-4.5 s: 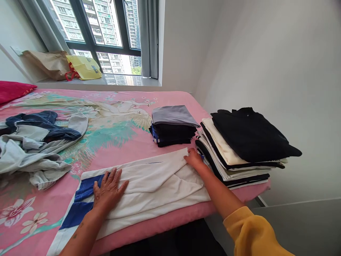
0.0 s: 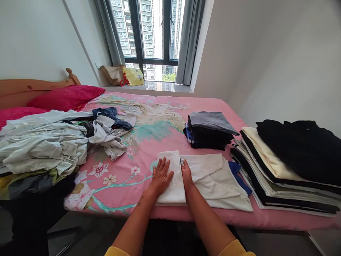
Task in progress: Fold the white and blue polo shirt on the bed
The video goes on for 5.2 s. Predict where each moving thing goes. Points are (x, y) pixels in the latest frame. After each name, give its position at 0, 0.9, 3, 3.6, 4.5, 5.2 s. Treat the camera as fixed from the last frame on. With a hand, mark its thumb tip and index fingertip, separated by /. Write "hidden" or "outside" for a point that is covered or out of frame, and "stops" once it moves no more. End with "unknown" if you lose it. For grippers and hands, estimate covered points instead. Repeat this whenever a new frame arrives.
white and blue polo shirt: (201, 180) (201, 180) (230, 172) (227, 172) (223, 174) (223, 176)
left hand: (171, 172)/(170, 161) (170, 190)/(171, 179) (234, 168)/(225, 161) (244, 198)/(239, 176) (240, 202)/(243, 185) (227, 198)/(236, 186)

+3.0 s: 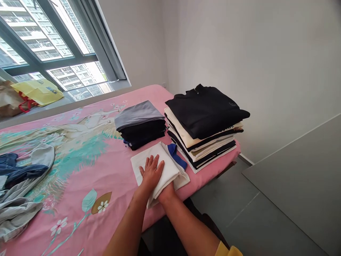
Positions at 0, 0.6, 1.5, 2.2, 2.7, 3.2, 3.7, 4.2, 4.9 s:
white and blue polo shirt: (159, 169) (158, 170) (158, 172) (157, 174) (157, 185) (140, 195) (141, 203) stops
left hand: (163, 162)/(159, 156) (176, 186)/(169, 166) (177, 190)/(175, 172) (164, 195)/(169, 177) (145, 184)/(152, 174) (112, 227)/(118, 213) (114, 230)/(118, 224) (109, 198)/(111, 190) (126, 175)/(130, 171)
right hand: (160, 170)/(151, 164) (178, 202)/(174, 202) (183, 178)/(186, 182) (187, 178)/(185, 180) unknown

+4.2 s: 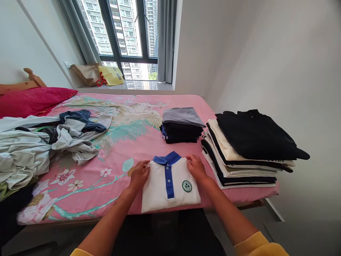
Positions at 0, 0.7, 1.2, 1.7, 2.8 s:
left hand: (149, 167)/(150, 162) (163, 156)/(166, 155) (166, 159)/(168, 160) (163, 158)/(164, 158) (167, 162)/(167, 159)
right hand: (189, 162)/(185, 158) (180, 159)/(177, 160) (180, 154)/(178, 154) (183, 161)/(180, 159) (182, 158)/(177, 159)

